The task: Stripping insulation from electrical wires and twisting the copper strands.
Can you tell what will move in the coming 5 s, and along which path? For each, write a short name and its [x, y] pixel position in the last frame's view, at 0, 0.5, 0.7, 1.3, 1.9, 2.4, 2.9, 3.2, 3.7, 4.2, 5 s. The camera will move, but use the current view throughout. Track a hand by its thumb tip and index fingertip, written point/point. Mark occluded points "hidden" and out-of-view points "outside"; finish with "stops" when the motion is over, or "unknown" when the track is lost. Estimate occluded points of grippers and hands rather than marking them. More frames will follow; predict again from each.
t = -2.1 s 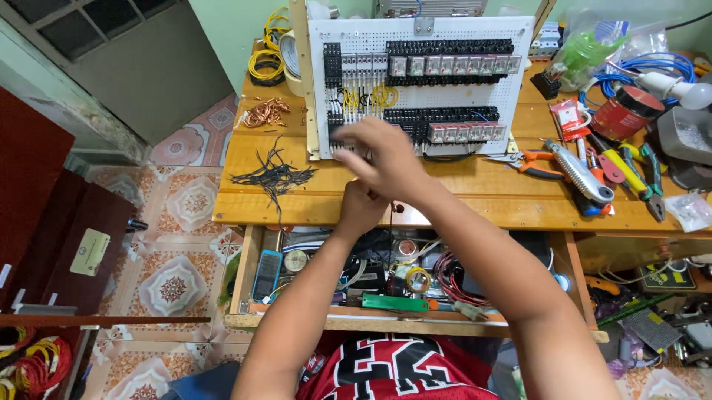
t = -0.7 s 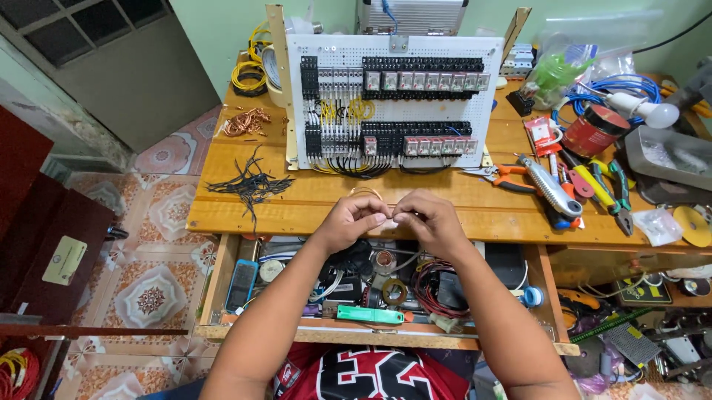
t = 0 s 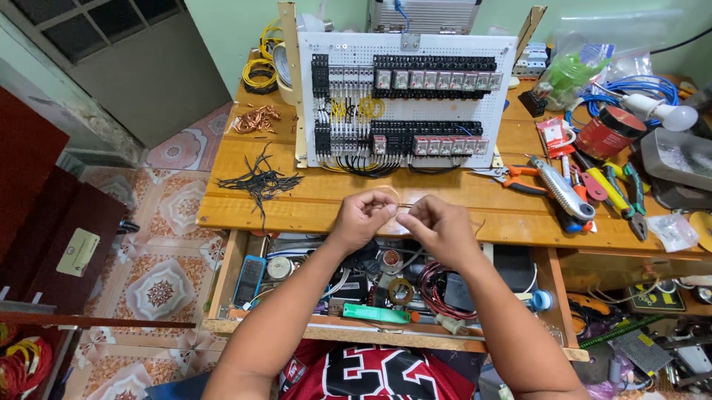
thin black wire with copper strands and yellow core: [403, 206] [403, 208] [405, 209] [400, 218] [390, 208] [396, 201] [395, 206] [401, 207] [406, 216] [384, 202] [381, 191]
left hand: [396, 207]/[398, 202] [399, 216]/[405, 214] [402, 222]/[404, 217] [396, 220]/[395, 232] [374, 202]/[380, 218] [391, 198]/[402, 209] [392, 208]/[404, 208] [396, 219]/[406, 217] [426, 236]/[413, 229] [381, 193]/[365, 215] [362, 188]/[346, 207]
right hand: [402, 220]/[410, 219] [405, 218]/[404, 222] [407, 220]/[411, 229] [399, 227]/[410, 249] [409, 203]/[409, 222] [410, 191]/[401, 208] [398, 204]/[400, 201] [403, 213]/[414, 218] [410, 219]/[417, 236] [387, 200]/[389, 220] [404, 180]/[405, 202]

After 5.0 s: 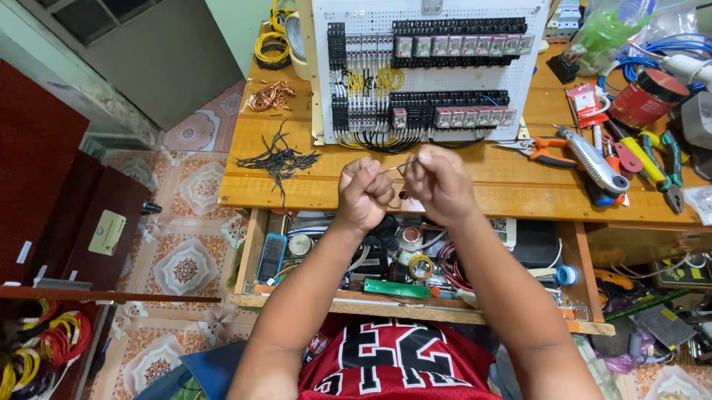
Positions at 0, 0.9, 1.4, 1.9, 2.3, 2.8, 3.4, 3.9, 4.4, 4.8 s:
thin black wire with copper strands and yellow core: [398, 167] [412, 174] [420, 178] [424, 180] [414, 189] [396, 197] [394, 197] [393, 197] [402, 201] [417, 194]
left hand: [379, 164]/[363, 183] [409, 191]/[414, 192] [419, 194]/[427, 195] [427, 209]/[421, 204] [437, 207]/[397, 205] [407, 166]/[406, 180] [401, 184]/[406, 189] [401, 185]/[395, 200] [400, 199]/[398, 211] [408, 188]/[410, 187]
right hand: [422, 154]/[424, 177] [412, 180]/[409, 174] [420, 186]/[435, 197] [429, 192]/[437, 196] [418, 185]/[420, 201] [413, 141]/[409, 149] [298, 163]/[285, 154] [399, 163]/[379, 162] [414, 196]/[393, 180] [426, 207]/[422, 220]

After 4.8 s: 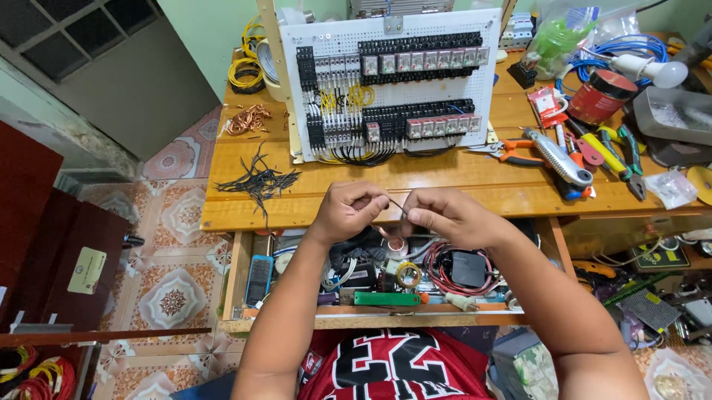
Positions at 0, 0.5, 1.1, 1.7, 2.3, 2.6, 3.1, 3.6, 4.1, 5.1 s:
thin black wire with copper strands and yellow core: [396, 204] [402, 199] [393, 181] [395, 180] [399, 186] [400, 188] [402, 191] [397, 189] stops
left hand: [387, 200]/[389, 198] [392, 194]/[392, 190] [384, 182]/[389, 182] [386, 181]/[388, 182] [396, 189]/[402, 186] [399, 196]/[404, 194] [397, 193]/[402, 190] [395, 196]/[397, 195] [395, 198]/[397, 197] [392, 188]/[396, 187]
right hand: [405, 216]/[402, 229] [409, 214]/[412, 212] [399, 170]/[398, 167] [400, 180]/[407, 174] [402, 190]/[399, 186] [407, 192]/[401, 190] [407, 192]/[400, 187] [401, 192]/[395, 192] [400, 195]/[392, 198] [399, 190]/[395, 192]

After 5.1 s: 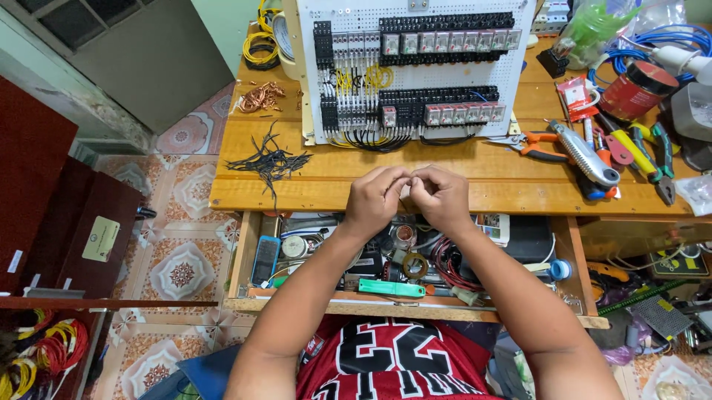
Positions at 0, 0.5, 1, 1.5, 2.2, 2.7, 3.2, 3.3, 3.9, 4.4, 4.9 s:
thin black wire with copper strands and yellow core: [408, 179] [393, 190] [397, 181] [408, 177] [404, 181] [408, 182] [410, 185] [409, 185] [412, 179] [410, 182] [409, 186]
left hand: [407, 176]/[411, 175] [387, 162]/[389, 157] [395, 167]/[404, 165] [402, 174]/[407, 171] [406, 176]/[405, 174] [403, 183]/[407, 182] [408, 193]/[412, 183] [408, 193]/[412, 187] [408, 184]/[416, 181] [403, 187]/[414, 185] [401, 184]/[410, 187]
right hand: [413, 179]/[409, 180] [419, 174]/[413, 169] [393, 198]/[397, 178] [414, 177]/[406, 179] [411, 179]/[423, 180] [413, 180]/[406, 178] stops

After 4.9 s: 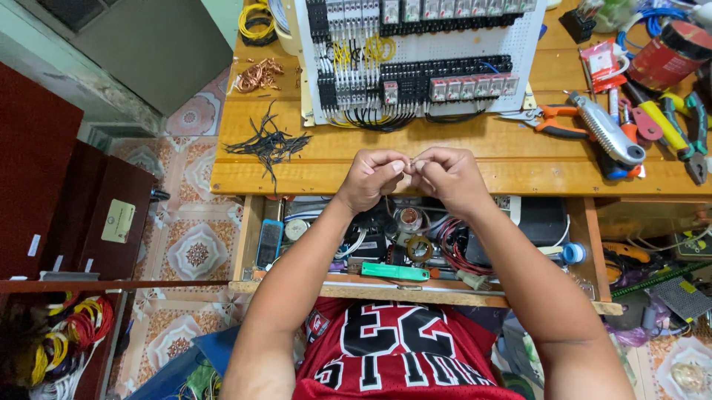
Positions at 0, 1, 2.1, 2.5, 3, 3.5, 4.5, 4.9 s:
left hand: [402, 164]/[412, 166] [407, 171]/[415, 170] [394, 168]/[404, 165] [394, 172]/[404, 170] [406, 169]/[405, 153] [404, 156]/[406, 150] [399, 162]/[404, 155] [403, 159]/[411, 150]
right hand: [418, 164]/[409, 168] [419, 168]/[411, 163] [413, 169]/[408, 171] [406, 175]/[399, 160] [417, 165]/[412, 177] [416, 163]/[411, 173] [426, 153]/[425, 166] [426, 152]/[419, 158]

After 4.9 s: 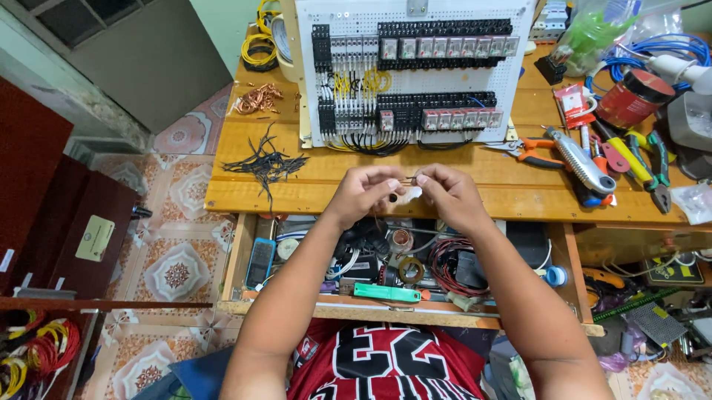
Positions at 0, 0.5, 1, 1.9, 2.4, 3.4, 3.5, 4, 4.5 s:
thin black wire with copper strands and yellow core: [408, 179] [403, 187] [412, 190] [405, 215] [404, 208] [413, 188] [415, 185] [418, 192] [405, 218]
left hand: [398, 184]/[404, 176] [399, 190]/[405, 194] [409, 205]/[417, 202] [395, 218]/[408, 215] [389, 212]/[399, 217] [416, 193]/[422, 195] [413, 196]/[413, 199] [412, 208]/[409, 208] [423, 235]/[389, 230]
right hand: [419, 178]/[413, 183] [410, 188]/[408, 183] [407, 198]/[422, 204] [411, 213]/[421, 232] [426, 205]/[430, 224] [412, 195]/[416, 206] [413, 196]/[419, 205] [420, 205]/[423, 210] [407, 215]/[414, 230]

